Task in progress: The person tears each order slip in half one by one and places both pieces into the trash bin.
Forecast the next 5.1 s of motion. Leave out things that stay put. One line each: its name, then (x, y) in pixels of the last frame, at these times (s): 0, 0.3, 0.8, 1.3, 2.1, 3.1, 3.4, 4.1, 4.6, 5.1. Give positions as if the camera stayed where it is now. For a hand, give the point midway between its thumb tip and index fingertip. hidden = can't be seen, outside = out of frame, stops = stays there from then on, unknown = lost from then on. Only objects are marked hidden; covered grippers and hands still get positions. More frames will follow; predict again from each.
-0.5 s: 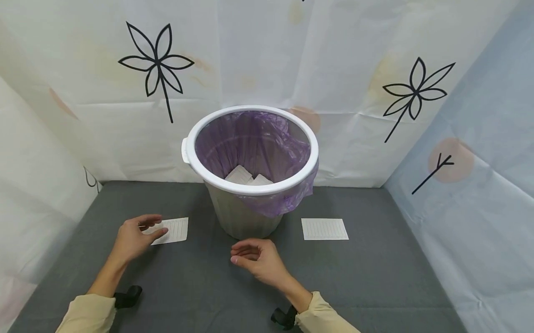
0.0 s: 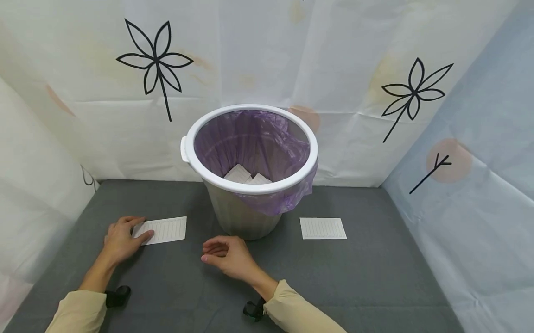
white lined order slip: (160, 231) (163, 234) (171, 254) (181, 256) (199, 248) (253, 252) (266, 250) (277, 229) (279, 226) (276, 222)
left hand: (144, 227) (148, 232) (163, 245) (171, 246) (188, 237) (240, 241) (253, 237) (267, 215) (272, 212) (268, 210)
right hand: (200, 254) (188, 249) (183, 239) (186, 246) (203, 235) (262, 240) (276, 234) (284, 213) (276, 211) (273, 210)

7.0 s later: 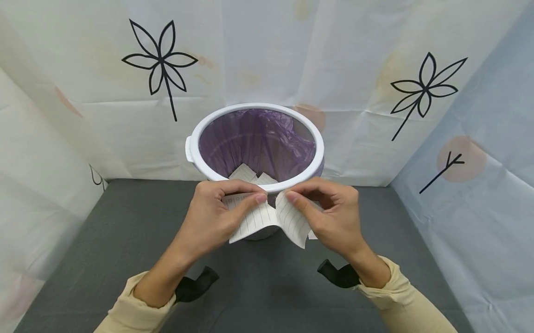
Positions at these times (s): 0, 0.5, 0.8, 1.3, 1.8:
white lined order slip: (271, 216) (249, 210) (237, 201) (216, 163) (221, 116)
left hand: (264, 197) (253, 190) (238, 178) (219, 136) (228, 88)
right hand: (286, 196) (303, 183) (313, 174) (326, 138) (311, 83)

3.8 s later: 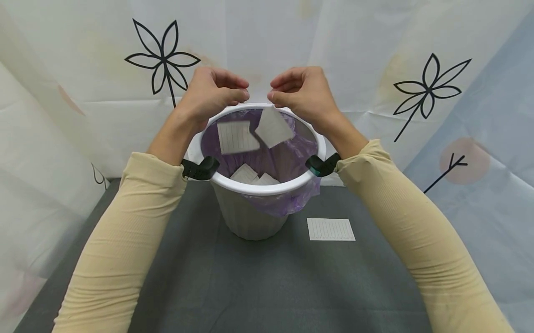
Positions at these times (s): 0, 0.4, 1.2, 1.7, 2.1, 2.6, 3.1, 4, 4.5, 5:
left hand: (247, 91) (248, 91) (245, 115) (247, 150) (255, 172) (273, 203) (303, 237) (320, 233) (320, 227) (318, 228)
right hand: (270, 91) (270, 89) (286, 104) (306, 142) (311, 163) (316, 188) (326, 214) (340, 218) (345, 218) (342, 223)

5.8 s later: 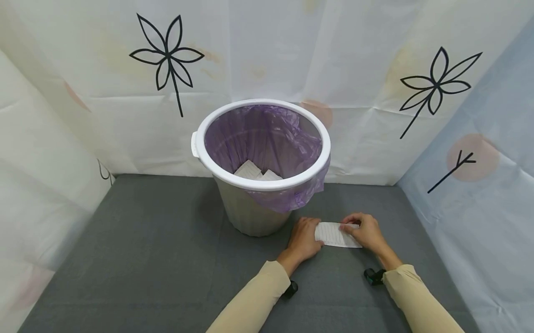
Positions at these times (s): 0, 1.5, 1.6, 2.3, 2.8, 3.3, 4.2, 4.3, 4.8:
white lined order slip: (338, 235) (327, 234) (325, 233) (310, 238) (301, 233) (284, 222) (273, 222) stops
left hand: (322, 233) (321, 224) (320, 224) (306, 232) (294, 227) (275, 217) (271, 214) (271, 214) (275, 217)
right hand: (342, 226) (335, 226) (333, 226) (318, 232) (309, 227) (289, 216) (277, 214) (276, 215) (278, 219)

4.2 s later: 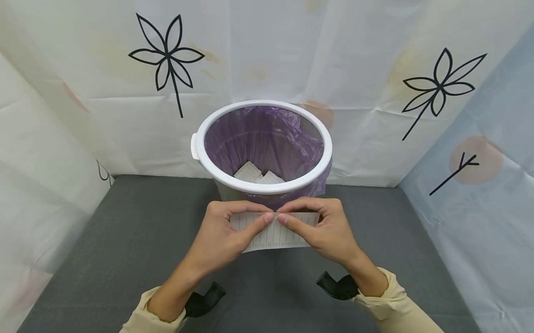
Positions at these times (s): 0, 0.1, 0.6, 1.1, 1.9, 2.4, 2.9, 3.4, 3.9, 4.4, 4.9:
white lined order slip: (276, 231) (276, 231) (278, 232) (277, 234) (275, 231) (277, 228) (279, 227) (278, 227) (277, 221) (252, 218) (236, 190)
left hand: (272, 217) (272, 218) (276, 221) (275, 221) (274, 215) (272, 214) (273, 214) (272, 212) (266, 207) (254, 200) (238, 169)
right hand: (278, 218) (278, 219) (279, 223) (278, 223) (281, 216) (290, 213) (293, 212) (292, 212) (298, 206) (309, 195) (325, 172)

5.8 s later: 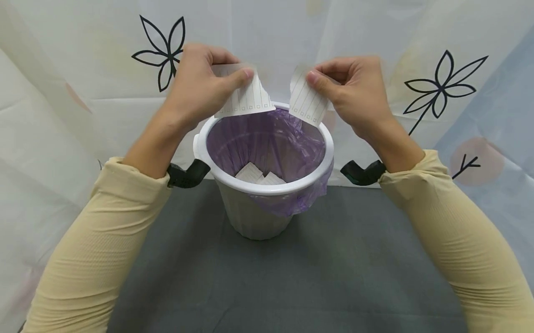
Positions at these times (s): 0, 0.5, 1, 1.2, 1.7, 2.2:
white lined order slip: (246, 96) (248, 93) (249, 99) (250, 101) (252, 115) hidden
left hand: (249, 72) (251, 71) (249, 81) (250, 84) (255, 91) (254, 88)
right hand: (305, 76) (286, 77) (280, 86) (281, 89) (275, 95) (281, 91)

